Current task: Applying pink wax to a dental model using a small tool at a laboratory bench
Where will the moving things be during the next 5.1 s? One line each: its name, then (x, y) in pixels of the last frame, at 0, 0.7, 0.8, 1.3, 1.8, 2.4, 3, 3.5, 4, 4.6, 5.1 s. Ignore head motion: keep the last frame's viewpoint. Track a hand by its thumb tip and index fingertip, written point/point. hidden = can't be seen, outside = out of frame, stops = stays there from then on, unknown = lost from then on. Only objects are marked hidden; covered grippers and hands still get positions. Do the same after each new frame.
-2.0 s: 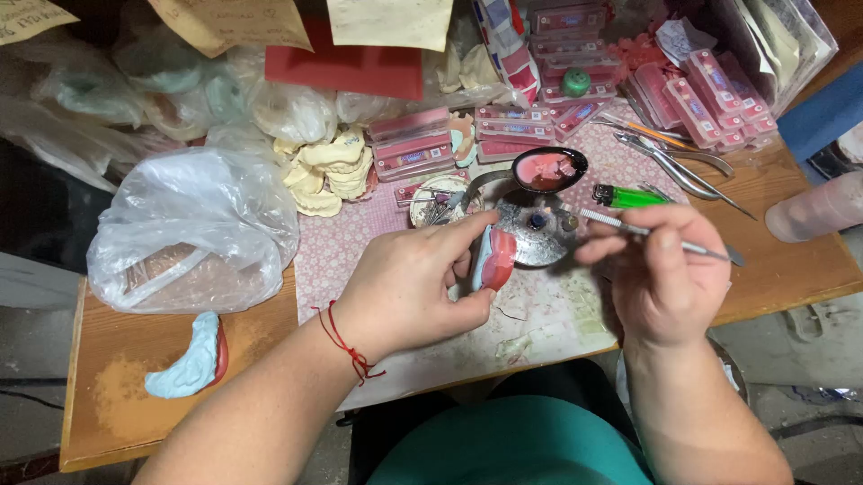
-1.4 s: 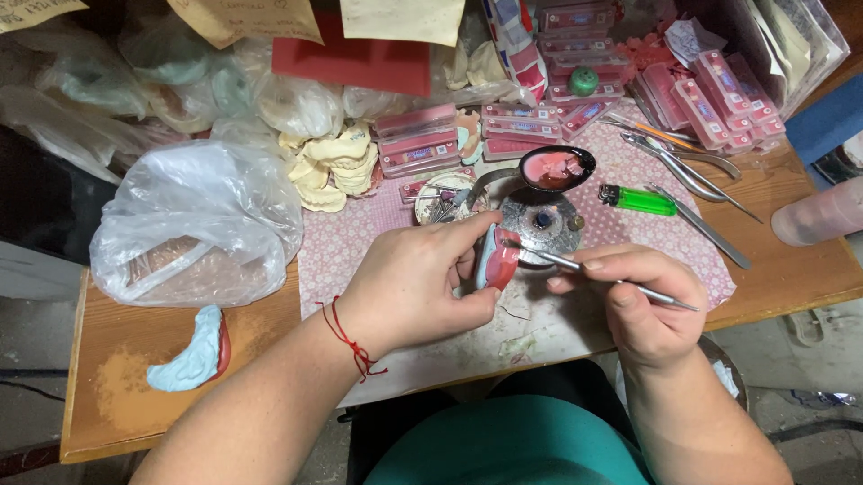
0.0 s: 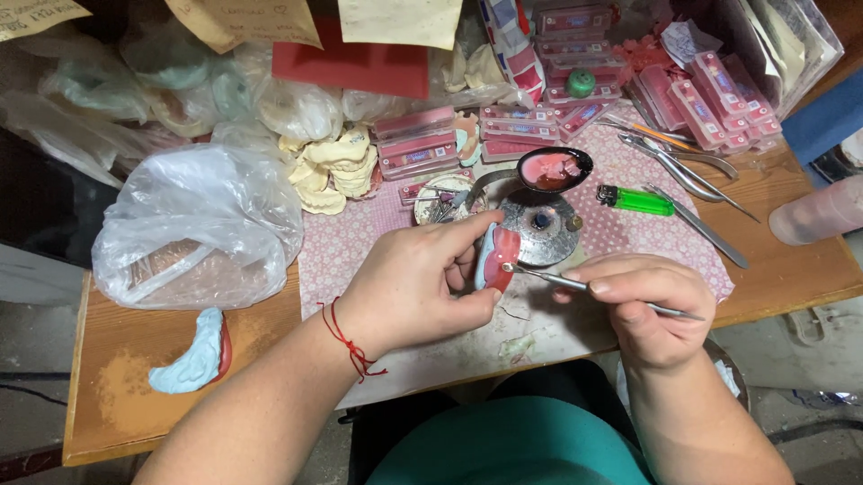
blue dental model with pink wax rim: (496, 257) (503, 263) (504, 264) (502, 260) (509, 263) (510, 263) (496, 254) (495, 254) (531, 309) (518, 299) (507, 300)
slim metal wax spatula: (603, 291) (609, 271) (607, 265) (603, 293) (610, 285) (619, 270) (651, 226) (675, 236) (616, 261) (592, 266) (572, 280)
left hand: (488, 296)/(500, 219) (490, 298)/(512, 216) (493, 297)/(512, 214) (492, 292)/(508, 214) (495, 288)/(520, 212) (498, 284)/(517, 217) (491, 292)/(507, 210) (489, 294)/(507, 211) (505, 329)/(558, 270) (507, 344)/(550, 240) (500, 343)/(531, 256)
right hand: (624, 309)/(593, 294) (632, 294)/(607, 265) (633, 285)/(606, 256) (626, 319)/(594, 291) (631, 310)/(596, 282) (635, 290)/(604, 258) (653, 225)/(637, 212) (680, 236)/(661, 220) (581, 320)/(607, 273) (561, 303)/(590, 278) (538, 296)/(560, 279)

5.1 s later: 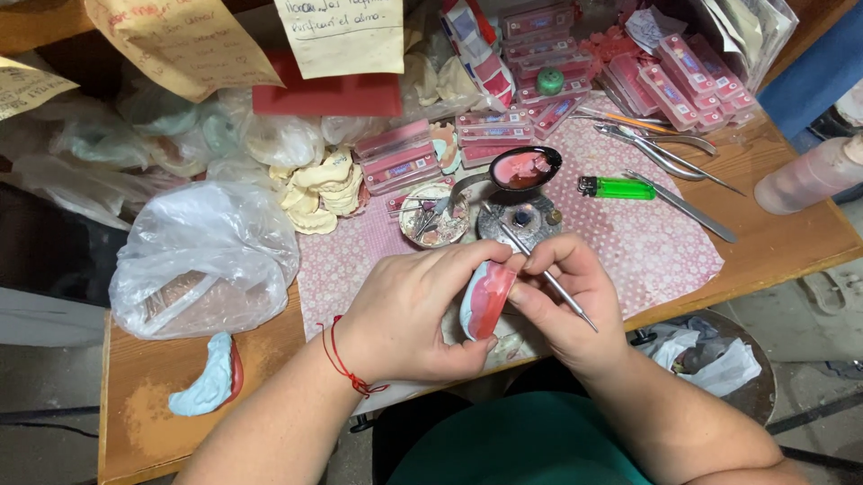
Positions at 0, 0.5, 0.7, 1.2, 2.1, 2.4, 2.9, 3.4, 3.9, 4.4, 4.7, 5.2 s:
blue dental model with pink wax rim: (485, 299) (472, 274) (475, 272) (478, 273) (479, 271) (479, 268) (481, 269) (481, 272) (482, 274) (484, 275) (483, 274) (474, 273)
slim metal wax spatula: (546, 273) (620, 198) (612, 197) (617, 201) (581, 267) (607, 196) (618, 211) (583, 266) (581, 271) (581, 262) (583, 267) (575, 288)
left hand: (482, 341)/(501, 255) (479, 320)/(480, 233) (480, 313)/(477, 230) (482, 310)/(474, 234) (482, 308)/(473, 237) (483, 305)/(474, 229) (484, 307)/(475, 231) (477, 308)/(473, 238) (478, 311)/(473, 239) (480, 313)/(479, 235) (485, 310)/(478, 234) (475, 310)/(463, 261)
right hand: (516, 292)/(535, 274) (627, 189)/(601, 181) (611, 187)/(604, 190) (624, 191)/(608, 192) (582, 280)/(572, 265) (616, 189)/(600, 190) (628, 203)/(609, 201) (592, 277)/(575, 263) (593, 284)/(574, 269) (599, 274)/(579, 256) (603, 282)/(583, 263) (583, 300)/(561, 288)

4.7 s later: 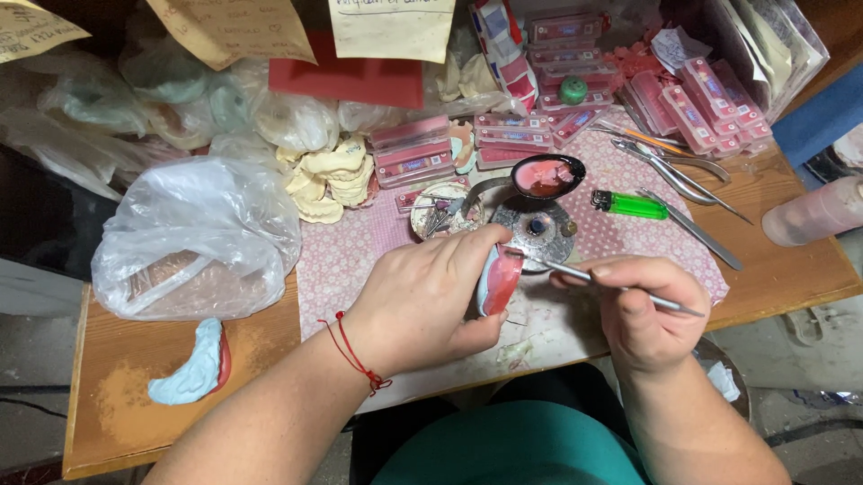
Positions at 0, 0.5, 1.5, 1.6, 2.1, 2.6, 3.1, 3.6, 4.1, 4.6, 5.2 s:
slim metal wax spatula: (604, 282) (595, 303) (640, 225) (629, 244) (592, 285) (598, 292) (620, 242) (626, 243) (634, 216) (618, 269) (595, 297)
left hand: (497, 317)/(498, 238) (487, 316)/(478, 265) (488, 313)/(486, 244) (489, 315)/(487, 244) (490, 313)/(484, 251) (489, 314)/(485, 244) (487, 312)/(488, 236) (488, 315)/(489, 238) (489, 318)/(491, 239) (489, 317)/(489, 247) (488, 312)/(491, 250)
right hand: (626, 299)/(603, 278) (604, 316)/(579, 302) (652, 218)/(628, 213) (648, 242)/(619, 231) (602, 302)/(577, 281) (610, 305)/(584, 288) (619, 234)/(607, 231) (620, 233)/(608, 230) (635, 207)/(616, 203) (628, 276)/(603, 254) (603, 308)/(575, 298)

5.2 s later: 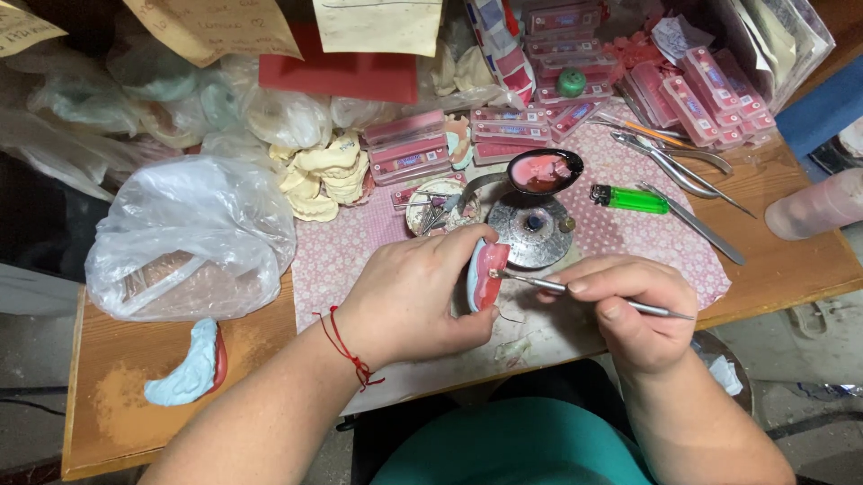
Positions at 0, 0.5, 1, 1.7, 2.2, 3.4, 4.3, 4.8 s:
slim metal wax spatula: (593, 295) (598, 292) (599, 285) (596, 278) (587, 299) (595, 285) (591, 303) (623, 242)
right hand: (602, 306)/(574, 295) (603, 302)/(578, 291) (609, 297)/(584, 284) (610, 294)/(587, 268) (602, 322)/(572, 298) (599, 297)/(576, 282) (602, 317)/(574, 302) (637, 237)/(608, 228)

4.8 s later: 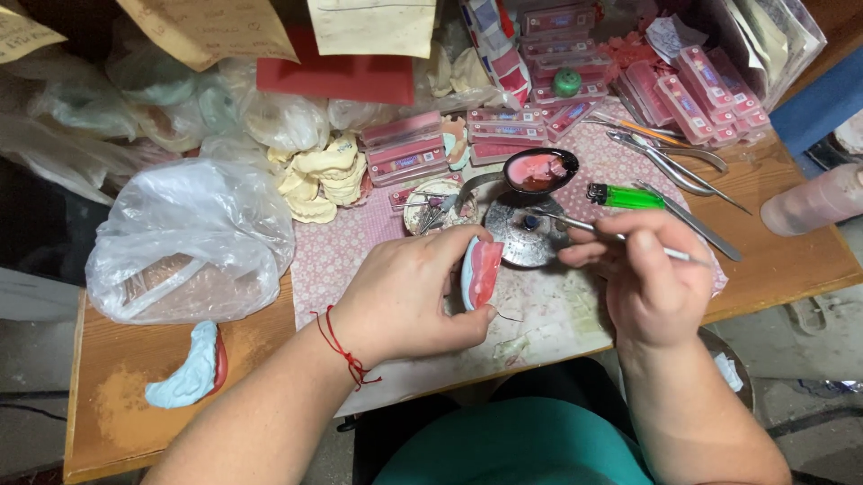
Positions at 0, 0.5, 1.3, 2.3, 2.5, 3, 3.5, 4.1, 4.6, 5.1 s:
slim metal wax spatula: (620, 238) (621, 235) (627, 210) (582, 300) (583, 304) (585, 302) (581, 303) (583, 269) (608, 276) (629, 213)
left hand: (483, 311)/(477, 257) (482, 310)/(473, 256) (484, 314)/(468, 276) (484, 309)/(469, 274) (487, 311)/(468, 276) (483, 310)/(473, 272) (482, 309)/(470, 275) (484, 310)/(471, 273) (482, 309)/(476, 258) (485, 290)/(495, 238)
right hand: (634, 234)/(605, 226) (617, 224)/(602, 221) (627, 201)/(611, 194) (589, 312)/(564, 300) (591, 319)/(565, 304) (595, 317)/(569, 302) (588, 322)/(563, 301) (590, 284)/(573, 259) (611, 292)/(589, 266) (631, 201)/(610, 198)

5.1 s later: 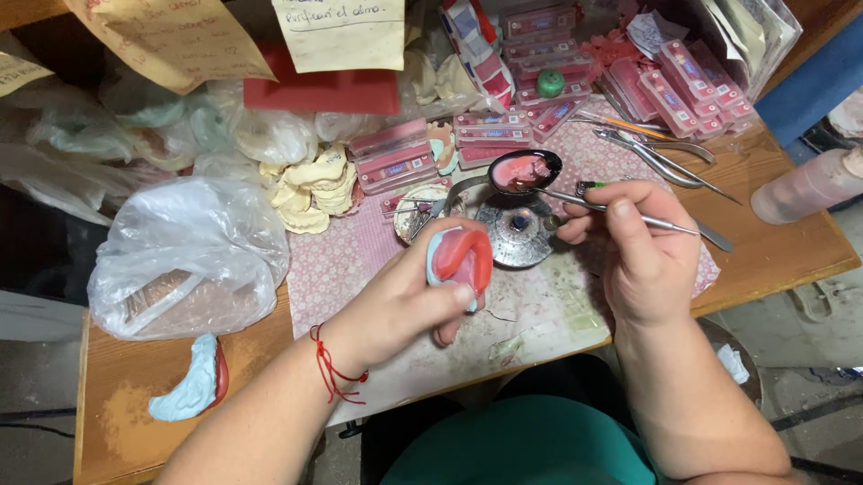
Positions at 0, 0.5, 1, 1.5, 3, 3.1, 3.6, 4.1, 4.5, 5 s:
blue dental model with pink wax rim: (460, 264) (464, 268) (462, 267) (461, 267) (462, 269) (463, 268) (463, 268) (478, 277) stops
slim metal wax spatula: (614, 210) (605, 243) (552, 296) (554, 292) (561, 268) (561, 262) (615, 208) (611, 227) (572, 268) (570, 272)
left hand: (473, 292)/(482, 241) (482, 301)/(470, 241) (470, 296)/(463, 241) (469, 294)/(462, 239) (471, 294)/(465, 234) (471, 294)/(466, 234) (488, 303)/(468, 233) stops
right hand: (614, 198)/(594, 196) (609, 242)/(587, 229) (561, 311)/(535, 295) (563, 308)/(539, 290) (567, 283)/(548, 257) (569, 271)/(550, 251) (620, 197)/(598, 194) (627, 223)/(600, 214) (589, 279)/(566, 264) (583, 289)/(560, 269)

